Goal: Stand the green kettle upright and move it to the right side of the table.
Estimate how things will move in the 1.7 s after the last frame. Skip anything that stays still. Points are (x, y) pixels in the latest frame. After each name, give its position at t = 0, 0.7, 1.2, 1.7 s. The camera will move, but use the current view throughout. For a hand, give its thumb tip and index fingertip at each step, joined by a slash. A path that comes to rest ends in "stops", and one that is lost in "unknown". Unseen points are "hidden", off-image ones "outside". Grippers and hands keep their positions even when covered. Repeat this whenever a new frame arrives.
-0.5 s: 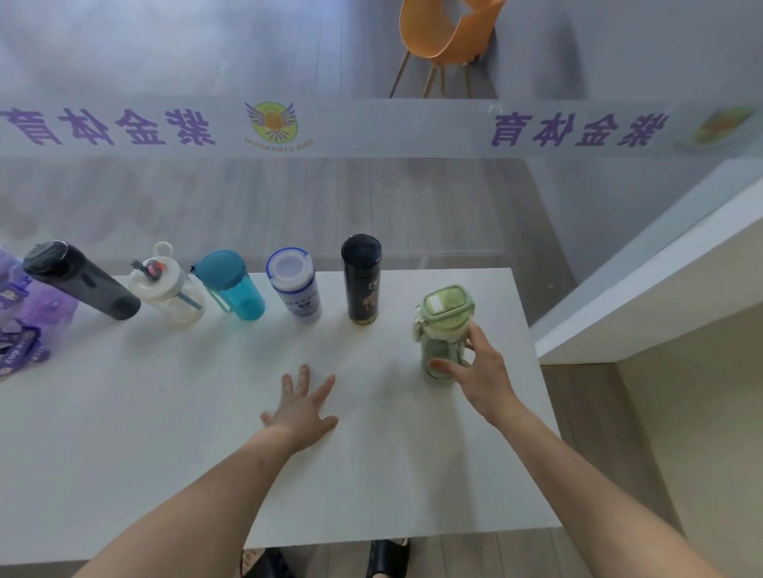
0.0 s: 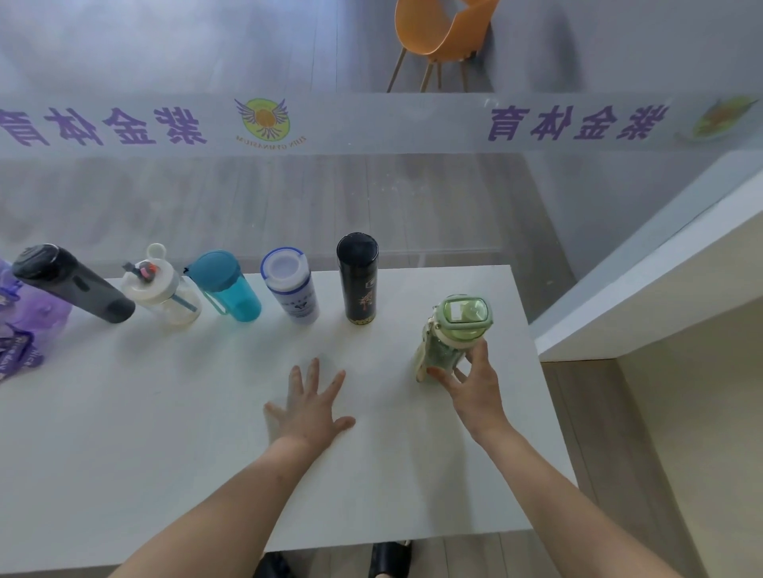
green water bottle with strap: (452, 340) (433, 284) (430, 271) (431, 270)
left hand: (352, 418)/(340, 368) (365, 424)/(361, 366) stops
right hand: (427, 366)/(458, 330) (417, 315)/(448, 278) (414, 301)/(444, 265) (414, 301)/(443, 265)

